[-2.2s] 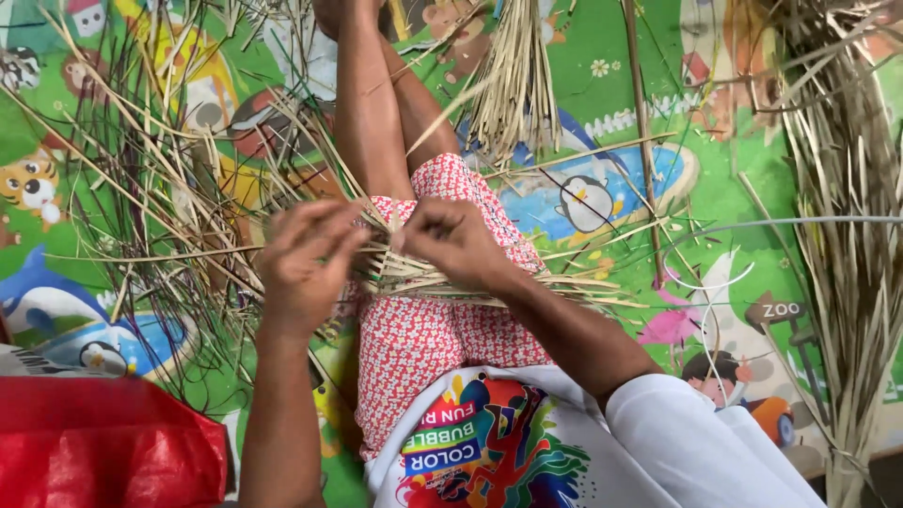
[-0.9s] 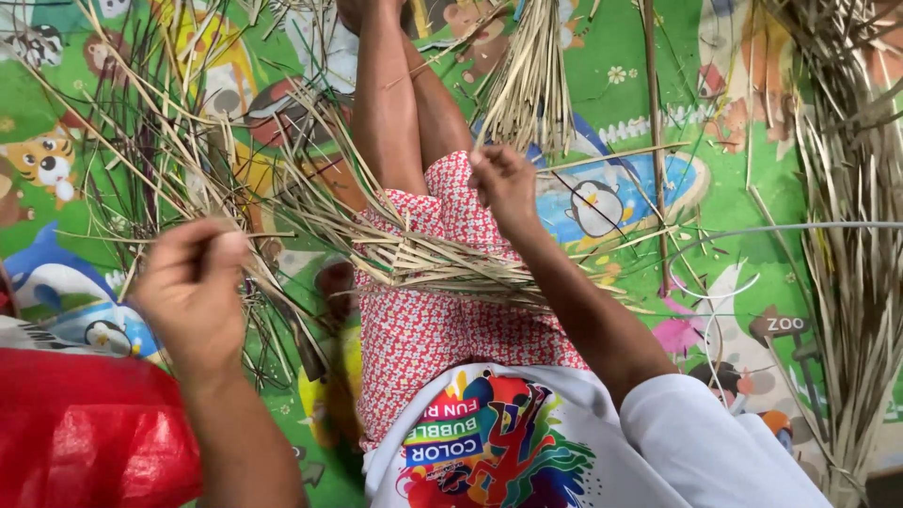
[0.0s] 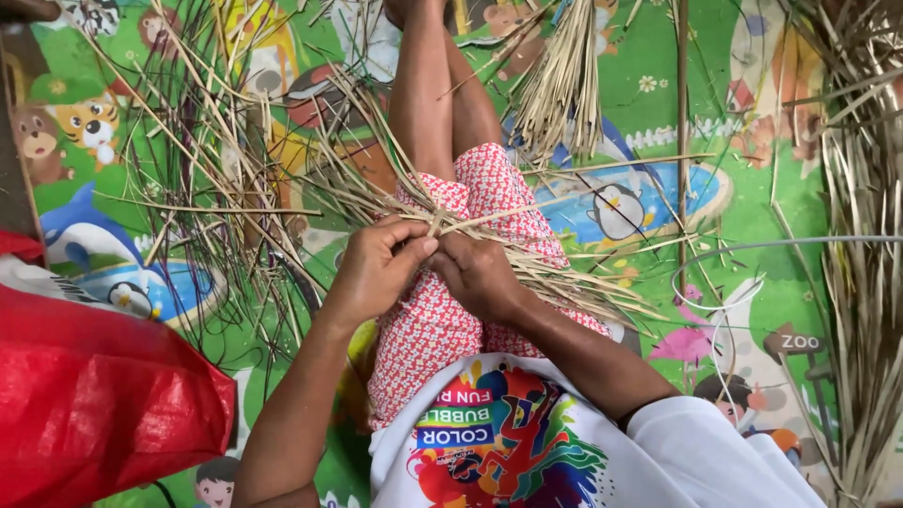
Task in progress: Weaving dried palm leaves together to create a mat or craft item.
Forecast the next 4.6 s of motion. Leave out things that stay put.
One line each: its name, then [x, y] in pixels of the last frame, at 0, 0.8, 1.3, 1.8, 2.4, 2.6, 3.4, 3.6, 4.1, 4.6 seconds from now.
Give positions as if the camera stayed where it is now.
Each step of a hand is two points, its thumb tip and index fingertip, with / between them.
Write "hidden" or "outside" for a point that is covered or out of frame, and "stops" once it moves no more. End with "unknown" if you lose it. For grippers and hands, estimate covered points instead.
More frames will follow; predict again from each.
partly woven palm leaf piece: [430, 226] [430, 226] [423, 239] [428, 242] [427, 239] [430, 241] [428, 246] [426, 242] [424, 242] [420, 237]
single dried palm strip: [487, 217] [420, 295] [440, 259] [324, 322] [416, 285] [427, 272] hidden hidden hidden hidden
left hand: [433, 247]/[436, 241] [393, 300]/[398, 300] [317, 272]/[337, 267] [401, 291]/[407, 288] [395, 297]/[396, 300] [359, 280]/[362, 283] [405, 251]/[416, 246] [404, 256]/[411, 253] [345, 249]/[362, 228] [408, 279]/[420, 250]
right hand: [430, 254]/[436, 258] [433, 305]/[433, 292] [445, 262]/[453, 265] [444, 271]/[451, 268] [436, 280]/[446, 279] [445, 261]/[457, 269] [455, 244]/[457, 243] [446, 248]/[449, 250] [464, 238]/[457, 234] [433, 274]/[431, 266]

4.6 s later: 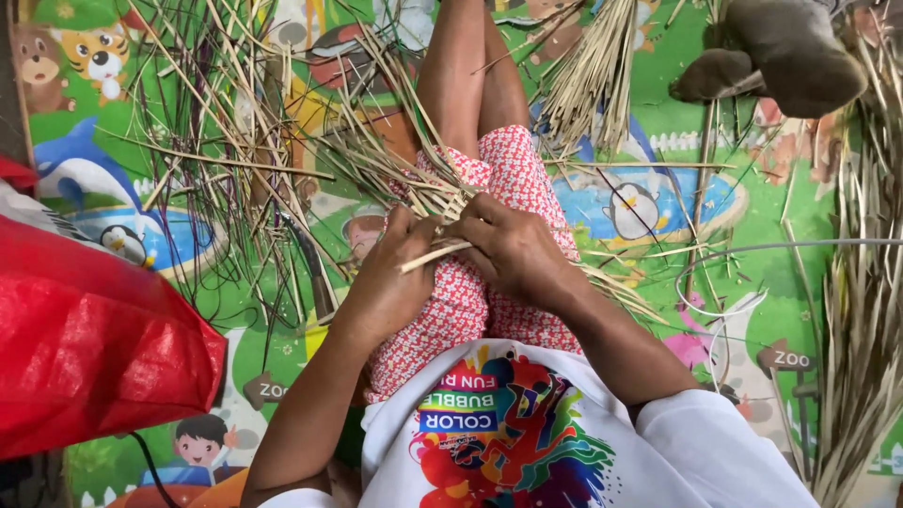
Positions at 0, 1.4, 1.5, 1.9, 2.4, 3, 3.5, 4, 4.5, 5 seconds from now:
partly woven palm leaf piece: [446, 206] [448, 207] [451, 208] [452, 206] [448, 203] [424, 210] [438, 215] stops
left hand: [427, 248]/[442, 221] [429, 245]/[428, 247] [429, 247]/[429, 247] [425, 241]/[432, 240] [420, 240]/[429, 230] [406, 242]/[403, 237] [417, 240]/[418, 231] [427, 241]/[422, 227] [427, 244]/[419, 235] [428, 242]/[425, 230]
right hand: [456, 246]/[453, 237] [463, 226]/[468, 229] [483, 215]/[488, 216] [484, 218]/[483, 220] [467, 226]/[469, 225] [433, 219]/[443, 214] [446, 206]/[447, 201] [452, 194]/[462, 191] [458, 199]/[467, 199] [458, 195]/[468, 195]

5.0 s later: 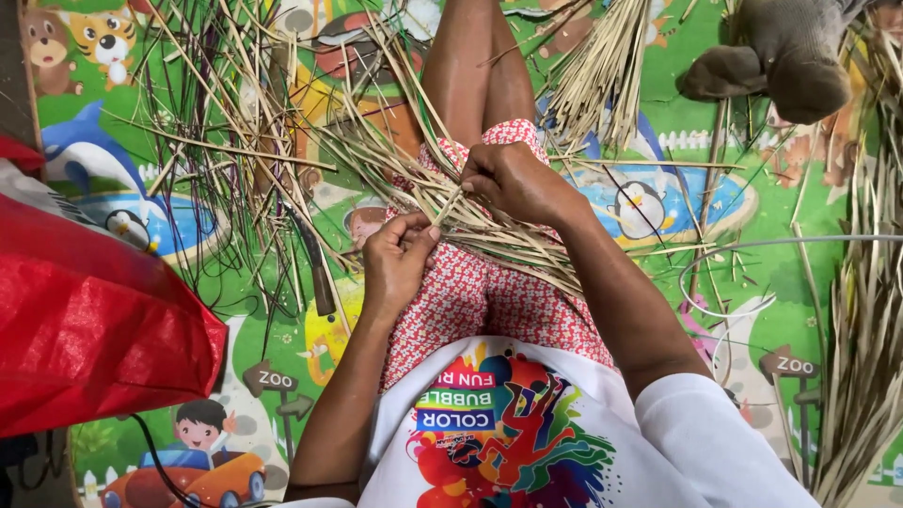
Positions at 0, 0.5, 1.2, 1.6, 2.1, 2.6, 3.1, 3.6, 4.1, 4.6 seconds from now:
left hand: [434, 234]/[430, 222] [435, 231]/[425, 224] [428, 228]/[427, 225] [428, 230]/[431, 229] [430, 230]/[430, 235] [424, 233]/[424, 233] [421, 229]/[423, 229] [423, 227]/[425, 220] [433, 223]/[432, 219] [432, 214]/[432, 213]
right hand: [465, 186]/[476, 187] [466, 190]/[477, 189] [469, 200]/[472, 199] [466, 190]/[474, 188] [467, 165]/[480, 157] [510, 102]/[513, 94] [419, 219]/[425, 213] [449, 248]/[449, 249] [460, 229]/[465, 230] [459, 219]/[464, 211]

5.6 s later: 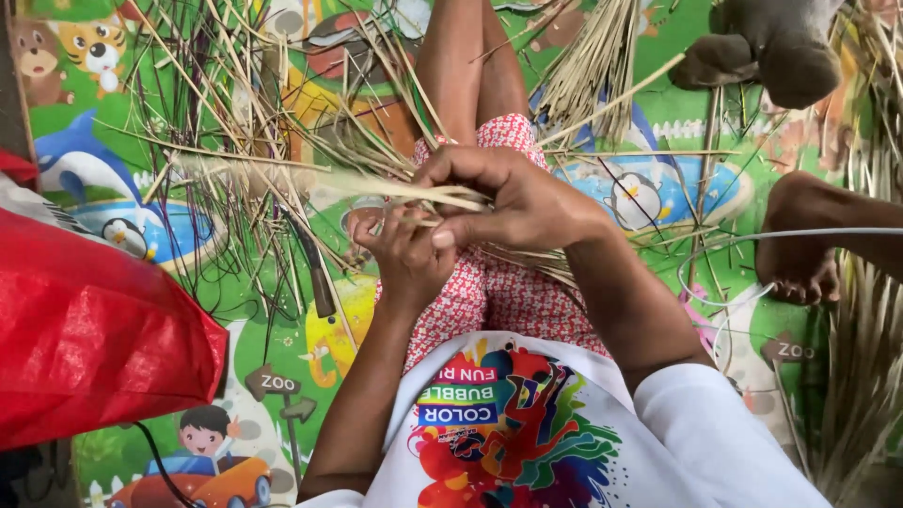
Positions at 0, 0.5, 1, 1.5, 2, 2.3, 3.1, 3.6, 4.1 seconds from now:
left hand: [446, 223]/[442, 229] [436, 229]/[440, 235] [426, 218]/[427, 217] [439, 210]/[435, 206] [432, 209]/[430, 209] [454, 208]/[447, 214] [441, 213]/[437, 217] [443, 213]/[437, 218] [428, 213]/[431, 218]
right hand: [431, 243]/[416, 204] [421, 207]/[427, 196] [457, 225]/[451, 212] [460, 236]/[469, 234] [464, 229]/[462, 215] [460, 211]/[459, 203] [444, 177]/[459, 168] [429, 201]/[438, 190] [421, 202]/[425, 195]

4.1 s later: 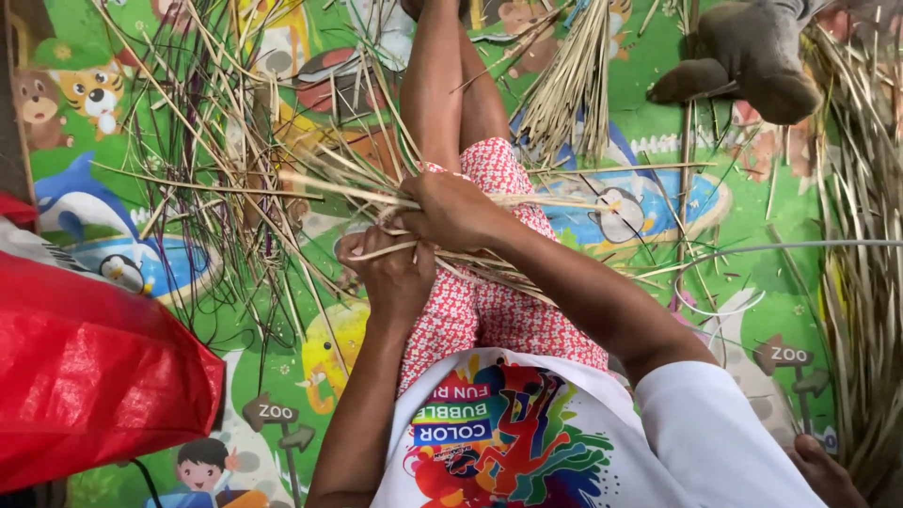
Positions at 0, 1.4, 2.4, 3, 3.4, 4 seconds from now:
left hand: [417, 235]/[419, 240] [424, 215]/[418, 221] [446, 227]/[434, 227] [424, 229]/[421, 235] [425, 222]/[419, 225] [430, 222]/[420, 221]
right hand: [409, 225]/[413, 218] [448, 231]/[465, 224] [429, 213]/[439, 210] [446, 240]/[428, 224] [451, 242]/[443, 224] [450, 236]/[452, 224]

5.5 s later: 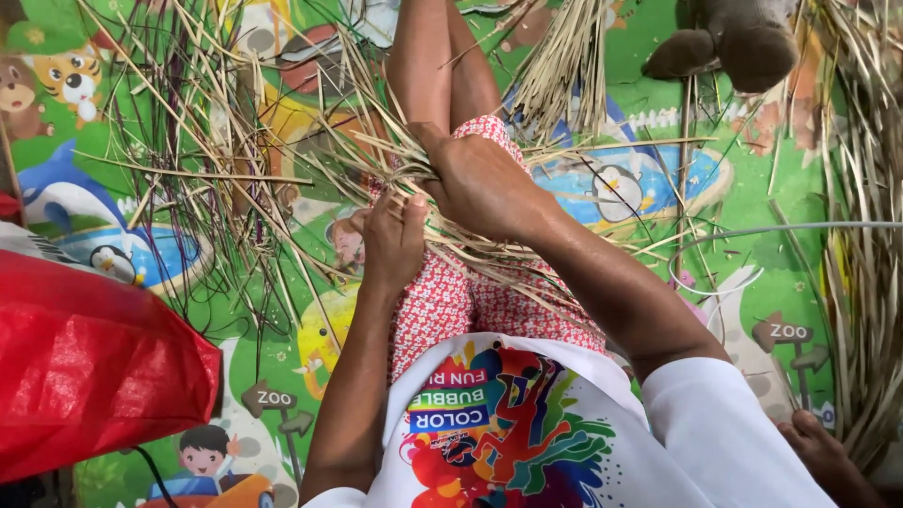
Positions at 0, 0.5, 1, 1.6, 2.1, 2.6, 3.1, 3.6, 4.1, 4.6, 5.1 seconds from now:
left hand: [420, 198]/[421, 208] [415, 204]/[416, 203] [418, 206]/[419, 218] [413, 205]/[413, 224] [413, 202]/[414, 210] [416, 215]/[414, 205] [428, 204]/[426, 201] [417, 215]/[422, 200] [420, 198]/[419, 198] [438, 206]/[422, 215] [430, 208]/[412, 215]
right hand: [431, 185]/[421, 142] [434, 177]/[433, 166] [416, 192]/[421, 175] [424, 200]/[423, 183] [419, 208]/[429, 199] [438, 202]/[439, 189] [441, 190]/[448, 183] [456, 215]/[447, 205] [422, 207]/[419, 196] [424, 189]/[429, 175] [418, 189]/[429, 181]

